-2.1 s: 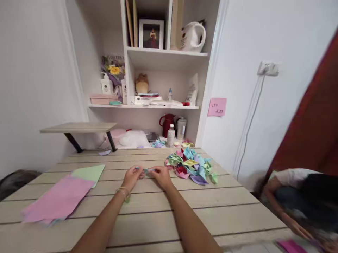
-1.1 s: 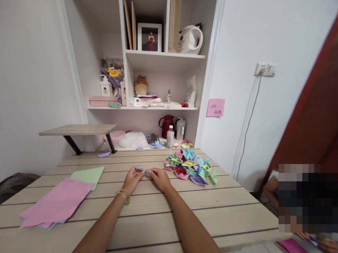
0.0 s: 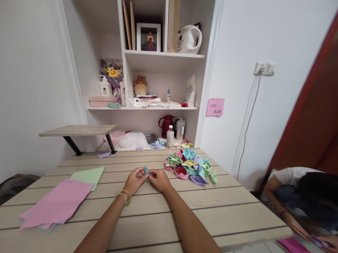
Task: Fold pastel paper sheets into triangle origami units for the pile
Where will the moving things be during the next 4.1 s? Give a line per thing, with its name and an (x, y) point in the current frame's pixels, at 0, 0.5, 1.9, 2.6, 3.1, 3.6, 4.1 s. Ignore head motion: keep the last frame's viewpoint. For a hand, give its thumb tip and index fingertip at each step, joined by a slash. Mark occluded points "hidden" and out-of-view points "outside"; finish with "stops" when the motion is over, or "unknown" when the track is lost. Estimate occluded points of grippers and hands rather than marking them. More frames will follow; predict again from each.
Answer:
right hand: (149, 177)/(145, 175) (151, 177)/(147, 173) (151, 169)/(152, 171) (147, 179)/(147, 170) (148, 174)/(147, 171) (147, 175)/(145, 173) (149, 173)/(147, 170)

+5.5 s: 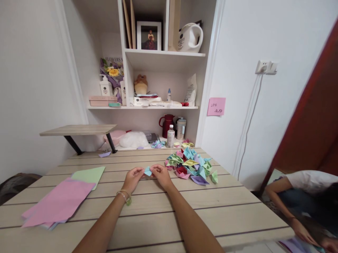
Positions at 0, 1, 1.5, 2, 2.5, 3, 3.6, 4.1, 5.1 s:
light blue origami paper: (148, 171) (148, 172) (148, 174) (146, 175) (144, 174) (144, 172) (142, 168) (164, 150) (186, 152)
left hand: (146, 172)/(145, 171) (145, 171)/(146, 171) (147, 175)/(148, 174) (145, 171)/(144, 172) (144, 171)/(142, 173) (145, 173)/(142, 169) (138, 167)/(137, 166) (141, 168)/(141, 168) (143, 169)/(143, 169)
right hand: (151, 169)/(151, 170) (151, 169)/(149, 169) (150, 172)/(149, 170) (149, 175)/(148, 176) (145, 177)/(146, 175) (146, 176)/(149, 172) (148, 172)/(146, 170) (170, 156)/(168, 154) (189, 157)/(194, 153)

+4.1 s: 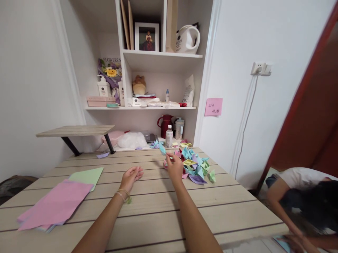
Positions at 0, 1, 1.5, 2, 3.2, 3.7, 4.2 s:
light blue origami paper: (163, 150) (184, 152) (184, 153) hidden hidden hidden hidden
pink paper sheet: (57, 203) (57, 203) (57, 203) (57, 203) hidden (88, 195) (142, 166)
left hand: (139, 168)/(140, 168) (141, 170)/(142, 170) (141, 170)/(142, 170) (141, 170)/(142, 170) (139, 170)/(140, 170) (141, 168)/(141, 168) (142, 173)/(134, 161)
right hand: (168, 156)/(166, 154) (187, 157)/(192, 153) (186, 158)/(190, 155) (178, 158)/(181, 153) unknown

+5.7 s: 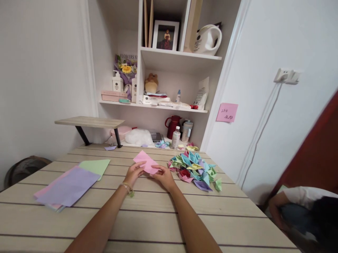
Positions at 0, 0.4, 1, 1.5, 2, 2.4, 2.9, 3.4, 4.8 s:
pink paper sheet: (146, 163) (149, 164) (149, 162) (147, 161) (150, 165) (151, 165) (150, 165) (153, 170) (149, 176)
left hand: (146, 168)/(146, 163) (150, 172)/(148, 163) (149, 168)/(149, 171) (146, 166)/(146, 165) (150, 172)/(149, 164) (149, 169)/(147, 163) (148, 168)/(148, 167) (149, 169)/(151, 167) (148, 168)/(147, 165)
right hand: (151, 177)/(152, 167) (155, 171)/(157, 165) (155, 170)/(155, 170) (155, 171)/(155, 166) (154, 172)/(153, 169) (157, 169)/(159, 164) (155, 171)/(156, 173) (157, 168)/(155, 170) (156, 175)/(153, 171)

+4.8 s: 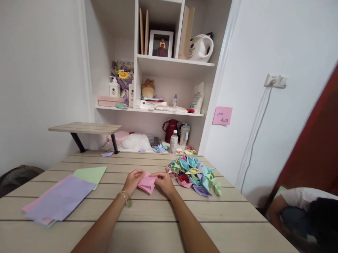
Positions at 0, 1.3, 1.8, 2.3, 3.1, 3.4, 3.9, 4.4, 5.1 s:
pink paper sheet: (147, 183) (151, 177) (151, 179) (151, 183) (151, 169) (151, 168) (150, 172) (148, 164) (152, 163)
left hand: (146, 175)/(145, 172) (149, 180)/(148, 174) (147, 175)/(148, 176) (149, 178)/(147, 171) (144, 171)/(142, 169) (146, 173)/(145, 172) (147, 173)/(146, 172) (146, 164)/(144, 163) (151, 161)/(150, 160)
right hand: (154, 181)/(151, 177) (152, 183)/(152, 175) (156, 173)/(157, 179) (153, 175)/(155, 175) (152, 175)/(153, 168) (153, 172)/(152, 174) (153, 171)/(152, 174) (153, 162)/(154, 161) (153, 161)/(152, 162)

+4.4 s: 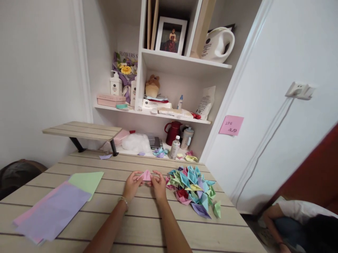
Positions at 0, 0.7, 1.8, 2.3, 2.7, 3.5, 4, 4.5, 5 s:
pink paper sheet: (147, 176) (151, 174) stops
left hand: (145, 177)/(143, 175) (150, 172)/(149, 169) (149, 171)/(147, 169) (152, 173)/(151, 169) (152, 174)/(155, 174) (149, 172)/(149, 169) (149, 171)/(148, 172) stops
right hand: (152, 176)/(153, 173) (152, 172)/(151, 173) (152, 173)/(151, 167) (153, 172)/(151, 170) (154, 174)/(153, 168) (153, 173)/(155, 170) (155, 171)/(154, 172) (155, 171)/(156, 166) (153, 171)/(151, 172)

